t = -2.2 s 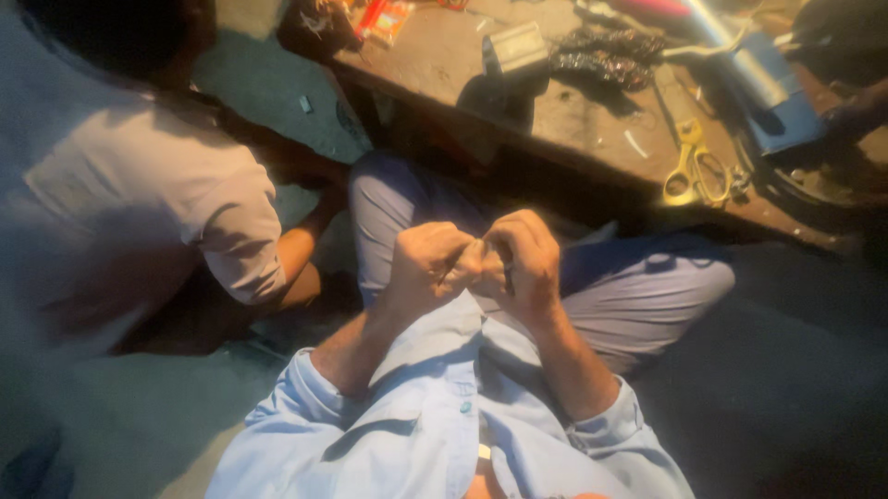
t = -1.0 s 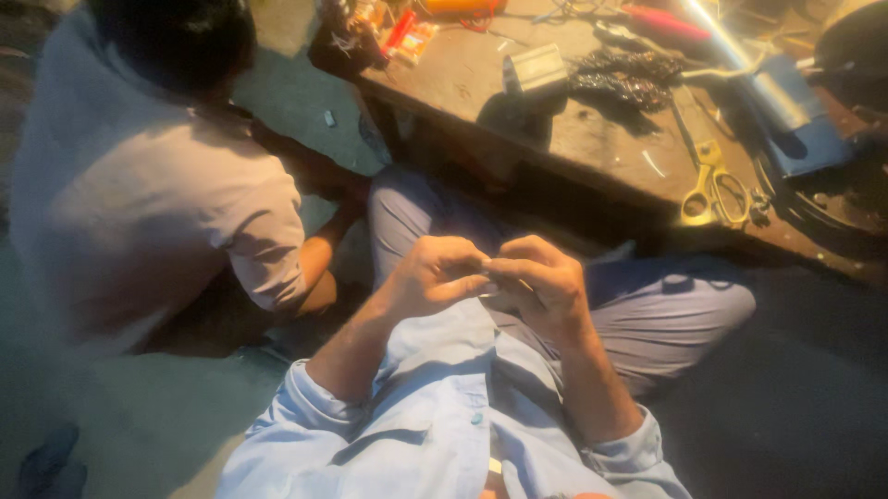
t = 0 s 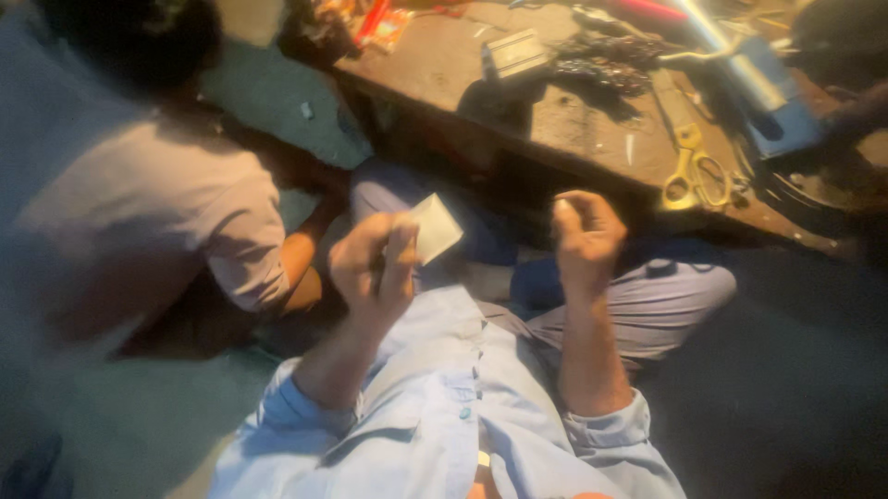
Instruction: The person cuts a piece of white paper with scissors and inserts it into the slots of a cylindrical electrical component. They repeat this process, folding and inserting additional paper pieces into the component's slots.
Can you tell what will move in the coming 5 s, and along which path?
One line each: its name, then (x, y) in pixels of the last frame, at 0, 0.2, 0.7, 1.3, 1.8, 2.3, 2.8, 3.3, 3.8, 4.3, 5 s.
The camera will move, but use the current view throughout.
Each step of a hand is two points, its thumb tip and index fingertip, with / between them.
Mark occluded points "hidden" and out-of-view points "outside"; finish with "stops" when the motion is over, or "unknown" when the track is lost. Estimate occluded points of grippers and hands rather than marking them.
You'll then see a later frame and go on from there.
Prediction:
white paper piece: (431, 229) (464, 214) (485, 234) (508, 221) (592, 104) (644, 25) (618, 18) (597, 10) (575, 1) (570, 4) (570, 6)
cylindrical metal motor stator: (516, 62) (516, 62) (516, 62) (516, 62) (516, 62) (530, 41) (526, 55) (528, 43) (522, 46) (522, 40) (528, 29)
left hand: (414, 236)/(403, 227) (442, 221)/(449, 216) (468, 234)/(470, 223) (483, 208)/(492, 202) (556, 92)/(545, 76) (580, 4)/(576, 9) (558, 23)/(561, 9) (556, 9)/outside (519, 17)/outside outside (536, 1)/outside
right hand: (555, 201)/(552, 197) (523, 233)/(519, 214) (509, 247)/(501, 228) (502, 235)/(513, 195) (591, 120)/(606, 93) (639, 41)/(653, 16) (617, 28)/(625, 8) (592, 18)/(589, 11) (573, 16)/(572, 3) (581, 21)/(571, 1) (567, 29)/outside

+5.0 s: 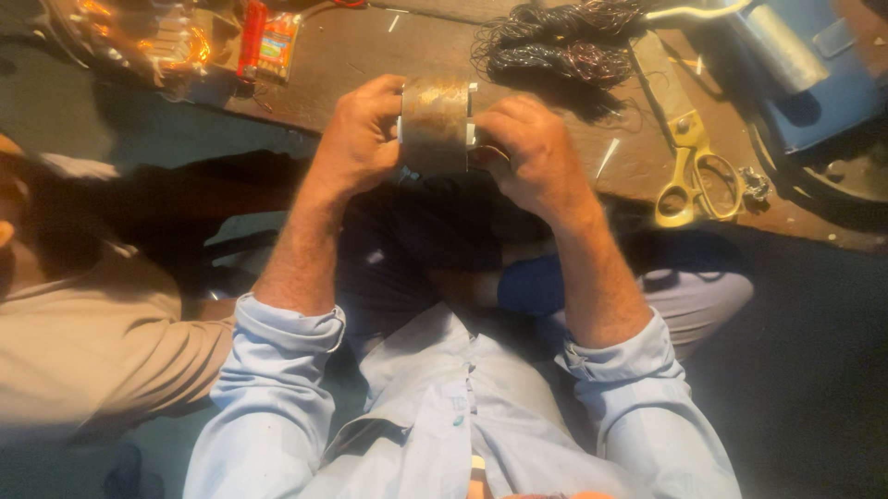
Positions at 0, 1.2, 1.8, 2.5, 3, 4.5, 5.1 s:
white paper piece: (472, 133) (490, 162) (507, 149) (513, 134) (467, 85) hidden hidden
cylindrical metal motor stator: (434, 122) (435, 94) (444, 98) (423, 108) (414, 105) (430, 74) (434, 67)
left hand: (421, 131)/(438, 99) (476, 146)/(429, 109) (463, 165)/(386, 92) (391, 78)/(439, 32) (387, 79)/(428, 24) (443, 36)/(425, 13) (442, 31)/outside
right hand: (476, 158)/(473, 126) (494, 191)/(508, 176) (519, 180)/(529, 176) (523, 165)/(548, 122) (487, 104)/(490, 63) (474, 19)/(443, 4) (484, 32)/outside

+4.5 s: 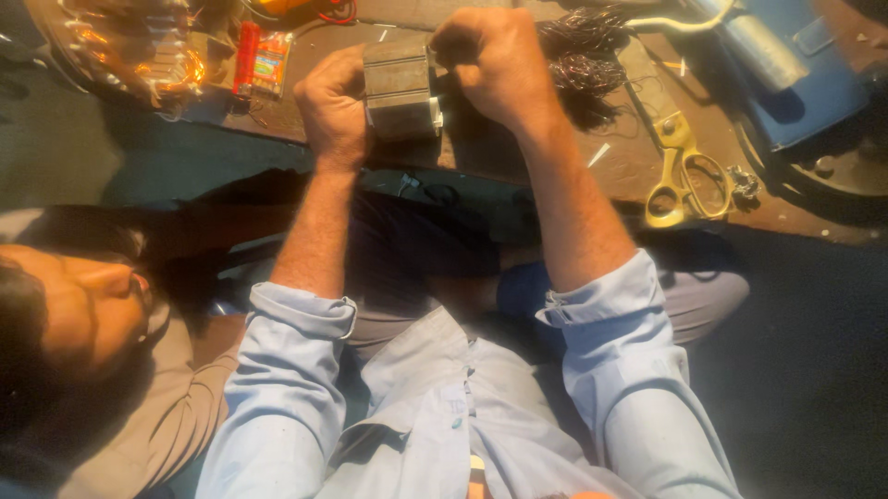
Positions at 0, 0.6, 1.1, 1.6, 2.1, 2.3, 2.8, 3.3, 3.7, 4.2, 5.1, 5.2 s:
cylindrical metal motor stator: (400, 89) (403, 83) (398, 89) (393, 98) (354, 110) (331, 104) (303, 99) (348, 110) (377, 98) (386, 110) (369, 255) (356, 267)
left hand: (410, 53)/(393, 32) (409, 48)/(390, 20) (395, 47)/(385, 30) (382, 68)/(383, 41) (306, 99)/(254, 22) (256, 105)/(154, 16) (244, 97)/(184, 23) (304, 64)/(300, 38) (353, 48)/(353, 21) (368, 59)/(367, 27) (279, 289)/(308, 236) (262, 313)/(287, 250)
right hand: (439, 36)/(408, 23) (450, 48)/outside (436, 39)/(420, 1) (424, 48)/outside (370, 84)/(345, 34) (356, 86)/(310, 42) (332, 84)/(294, 40) (375, 99)/(374, 40) (415, 68)/(401, 40) (426, 83)/(406, 55) (411, 232)/(407, 236) (389, 233)/(383, 233)

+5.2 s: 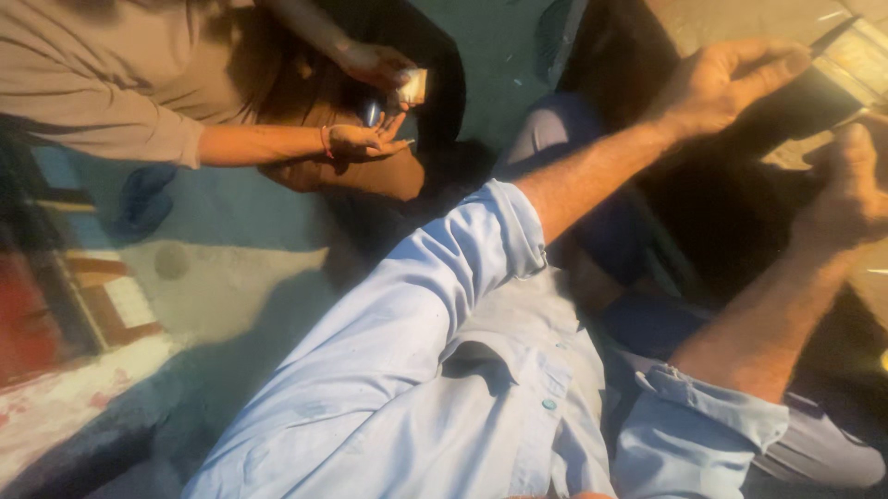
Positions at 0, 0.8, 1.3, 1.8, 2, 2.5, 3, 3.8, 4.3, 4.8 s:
white paper piece: hidden hidden (674, 176) (645, 295) (618, 322) (601, 338) (586, 335) (584, 346) (575, 338) (578, 321)
cylindrical metal motor stator: (841, 86) (820, 103) stops
left hand: outside outside/(883, 104) (658, 122)/(663, 126) (600, 294)/(614, 266) (603, 308)/(631, 247) (596, 319)/(621, 310) (584, 313)/(604, 308) (597, 330)/(609, 320) (573, 320)/(594, 318) (578, 318)/(587, 303)
right hand: (869, 90)/(842, 91) (832, 145)/(871, 137) (801, 197)/(791, 201) (679, 303)/(678, 297) (649, 313)/(652, 305) (624, 329)/(631, 316) (607, 319)/(617, 306) (614, 329)/(618, 321) (604, 323)/(603, 315) (599, 316)/(605, 308)

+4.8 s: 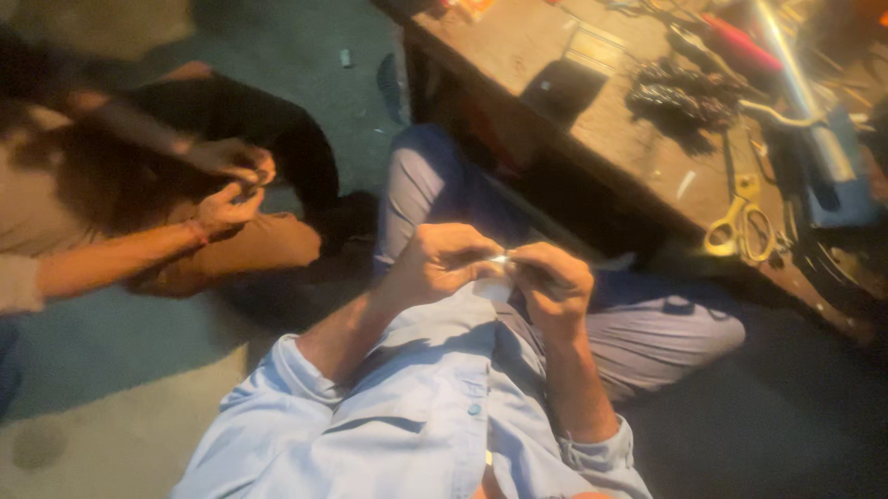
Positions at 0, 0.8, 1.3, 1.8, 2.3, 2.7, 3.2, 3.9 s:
left hand: (494, 271)/(496, 256) (506, 277)/(514, 261) (492, 272)/(500, 258) (491, 262)/(493, 264) (503, 264)/(485, 261) (487, 245)/(488, 253) (494, 278)/(498, 271) (496, 282)/(495, 275)
right hand: (512, 268)/(513, 258) (519, 273)/(520, 265) (511, 268)/(510, 260) (501, 266)/(498, 262) (512, 267)/(516, 262) (534, 271)/(530, 244) (512, 276)/(509, 267) (508, 277)/(504, 264)

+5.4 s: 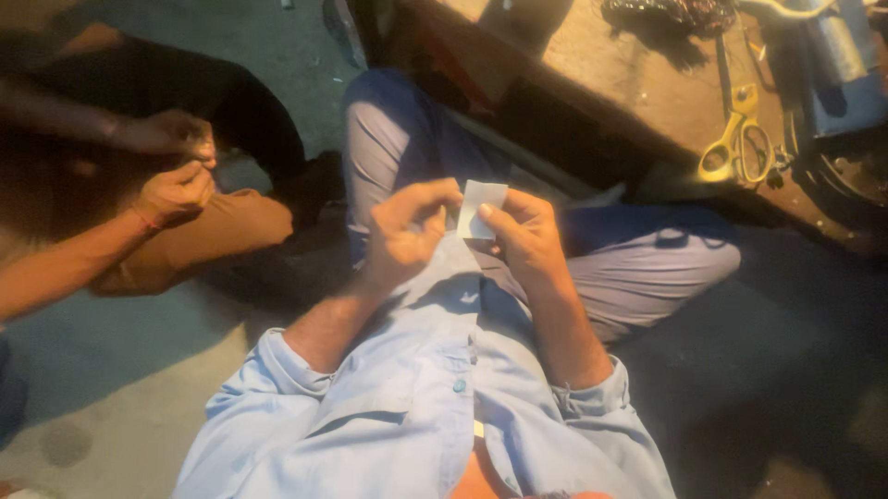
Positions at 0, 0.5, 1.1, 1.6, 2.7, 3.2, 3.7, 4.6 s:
white paper piece: (481, 209) (464, 242) (465, 256) (473, 250) (460, 243) (455, 238) hidden hidden
left hand: (447, 220)/(455, 191) (454, 229)/(458, 215) (450, 238)/(462, 229) (470, 235)/(471, 220) (458, 224)/(460, 215) (447, 220)/(452, 217) (458, 221)/(457, 223) (459, 220)/(439, 219)
right hand: (484, 210)/(471, 201) (471, 229)/(463, 217) (477, 232)/(470, 220) (485, 233)/(484, 222) (477, 219)/(474, 209) (464, 211)/(463, 206) (470, 220)/(469, 209) (470, 214)/(464, 203)

